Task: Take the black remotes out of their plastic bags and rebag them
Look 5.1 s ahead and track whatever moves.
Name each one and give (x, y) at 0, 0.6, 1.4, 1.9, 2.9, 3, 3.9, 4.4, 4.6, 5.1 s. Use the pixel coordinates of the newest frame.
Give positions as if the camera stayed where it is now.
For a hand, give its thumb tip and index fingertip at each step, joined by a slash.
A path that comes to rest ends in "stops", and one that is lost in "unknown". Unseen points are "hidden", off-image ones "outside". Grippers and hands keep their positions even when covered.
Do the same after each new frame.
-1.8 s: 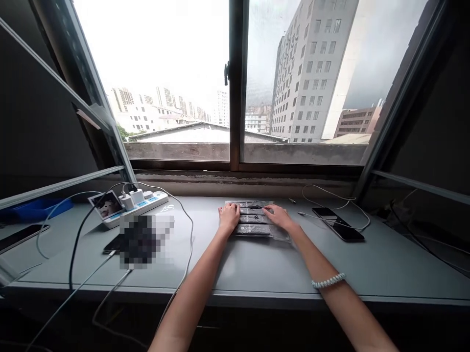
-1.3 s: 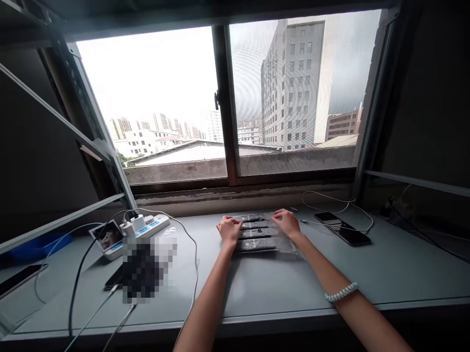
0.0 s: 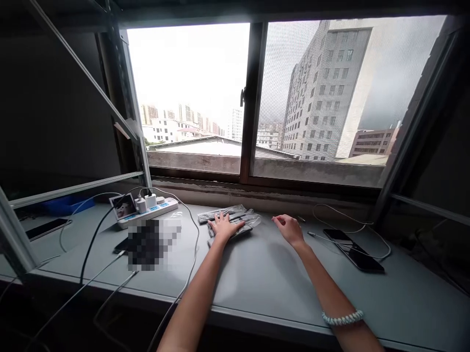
black remote control: (232, 235) (231, 235) (232, 235) (223, 232) (215, 232) (214, 233) (218, 232) (220, 232) (220, 232) (247, 229)
black remote control: (229, 226) (227, 228) (226, 227) (219, 225) (208, 225) stops
black remote control: (224, 218) (221, 221) (219, 220) (215, 220) (204, 221) stops
black remote in plastic bag: (219, 213) (217, 214) (216, 214) (211, 214) (201, 216) stops
clear plastic bag: (236, 232) (235, 233) (236, 234) (228, 230) (219, 229) (218, 229) (221, 230) (223, 230) (224, 230) (251, 229)
clear plastic bag: (234, 224) (231, 226) (230, 225) (223, 223) (211, 222) stops
clear plastic bag: (228, 216) (225, 219) (224, 218) (219, 218) (208, 218) stops
left hand: (245, 222)/(230, 215) (248, 221)/(236, 214) (256, 229)/(244, 220) (244, 227)/(228, 212) (236, 221)/(226, 211) (236, 221)/(224, 210) unknown

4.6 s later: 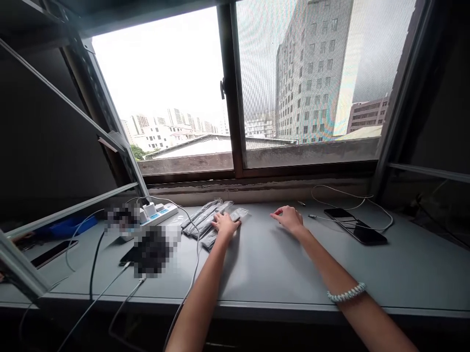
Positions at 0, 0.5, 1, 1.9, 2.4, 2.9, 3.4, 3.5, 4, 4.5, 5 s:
black remote control: (221, 230) (246, 223) (246, 223) (249, 215) (251, 217) stops
clear plastic bag: (225, 227) (253, 222) (252, 220) (251, 214) (236, 196) (258, 212) (265, 201) (281, 201) (299, 212) (292, 213) (294, 211)
left hand: (240, 222)/(227, 218) (262, 224)/(259, 215) (261, 225)/(262, 215) (258, 222)/(258, 208) (238, 201)/(234, 197) (255, 213)/(254, 216) (247, 205)/(247, 203) (250, 208)/(250, 204) (261, 223)/(252, 212) (253, 216)/(239, 207) (251, 213)/(238, 207)
right hand: (273, 214)/(275, 217) (281, 208)/(281, 210) (274, 214)/(276, 214) (271, 208)/(269, 211) unknown

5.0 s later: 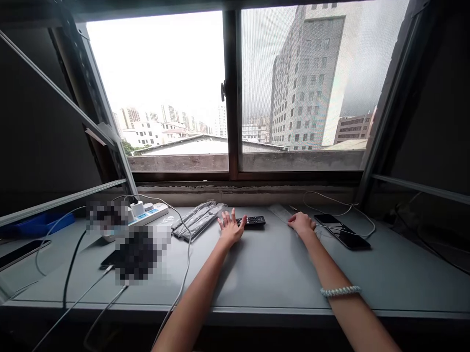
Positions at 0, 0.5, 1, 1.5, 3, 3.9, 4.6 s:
black remote control: (201, 226) (199, 227) (205, 228) (221, 213) (244, 224) (258, 211) (274, 219)
clear plastic bag: (205, 223) (203, 224) (208, 223) (229, 204) (251, 223) (261, 210) (226, 190)
left hand: (245, 217)/(232, 210) (218, 215)/(213, 213) (210, 221)/(206, 216) (231, 211)/(229, 201) (254, 225)/(257, 216) (250, 219)/(246, 213) (222, 202)/(230, 212)
right hand: (290, 224)/(289, 222) (292, 222)/(290, 220) (282, 216)/(284, 217) (269, 215)/(270, 217) (267, 219)/(264, 219) (287, 202)/(286, 204) (287, 205)/(284, 206)

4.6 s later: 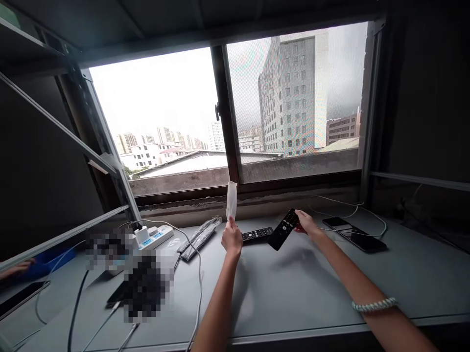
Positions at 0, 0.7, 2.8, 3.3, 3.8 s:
black remote control: (284, 229) (262, 245) (258, 244) stops
clear plastic bag: (232, 204) (235, 210) (231, 217) stops
left hand: (230, 217)/(238, 226) (233, 225)/(230, 231) (229, 241)/(229, 237) stops
right hand: (294, 212)/(291, 214) (276, 234)/(279, 236) (274, 243)/(277, 229) stops

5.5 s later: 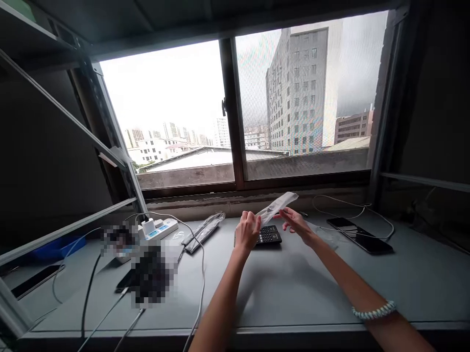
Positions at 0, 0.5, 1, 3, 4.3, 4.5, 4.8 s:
black remote control: (202, 236) (202, 236) (202, 236) (223, 230) (247, 235) (248, 238) (255, 239)
clear plastic bag: (273, 208) (269, 217) (269, 222) (311, 225) (329, 233) stops
clear plastic bag: (205, 232) (205, 232) (205, 232) (229, 222) (254, 231) (255, 232) (257, 237)
left hand: (258, 216)/(257, 222) (257, 218)/(252, 226) (262, 220)/(253, 232) (233, 225)/(231, 212) (265, 234)/(261, 220) (266, 235)/(263, 222) (276, 237)/(270, 224)
right hand: (278, 211)/(276, 208) (284, 209)/(283, 206) (277, 218)/(279, 216) (301, 230)/(301, 229) (285, 217)/(282, 220) (282, 215)/(279, 211) (267, 226)/(266, 220)

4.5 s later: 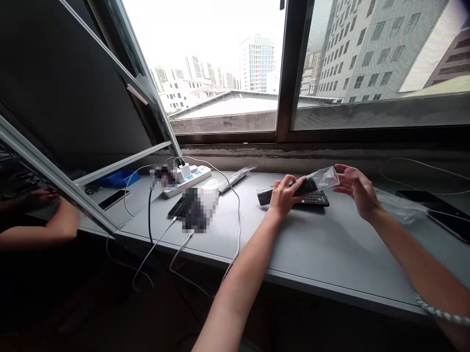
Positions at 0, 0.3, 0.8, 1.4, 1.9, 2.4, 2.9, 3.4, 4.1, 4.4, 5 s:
black remote control: (287, 193) (299, 195) (293, 197) (291, 191) (290, 192) (291, 193) (288, 184) (292, 179) (320, 173) (324, 172) (335, 171)
clear plastic bag: (297, 188) (302, 193) (301, 191) (299, 188) (297, 190) (297, 192) (295, 184) (297, 179) (313, 173) (313, 172) (320, 172)
left hand: (307, 192)/(305, 177) (322, 197)/(316, 181) (315, 197)/(310, 178) (312, 191)/(313, 175) (308, 195)/(313, 177) (310, 199)/(318, 183) (306, 188)/(319, 176) (294, 185)/(311, 170) (282, 182)/(290, 168) stops
right hand: (339, 173)/(332, 168) (315, 183)/(311, 176) (331, 176)/(335, 168) (344, 173)/(336, 181) (342, 182)/(336, 191) (336, 192)/(333, 198) (327, 189)/(325, 191) (325, 185)/(322, 191) (343, 169)/(337, 175) (335, 165)/(328, 170) (355, 157)/(338, 165)

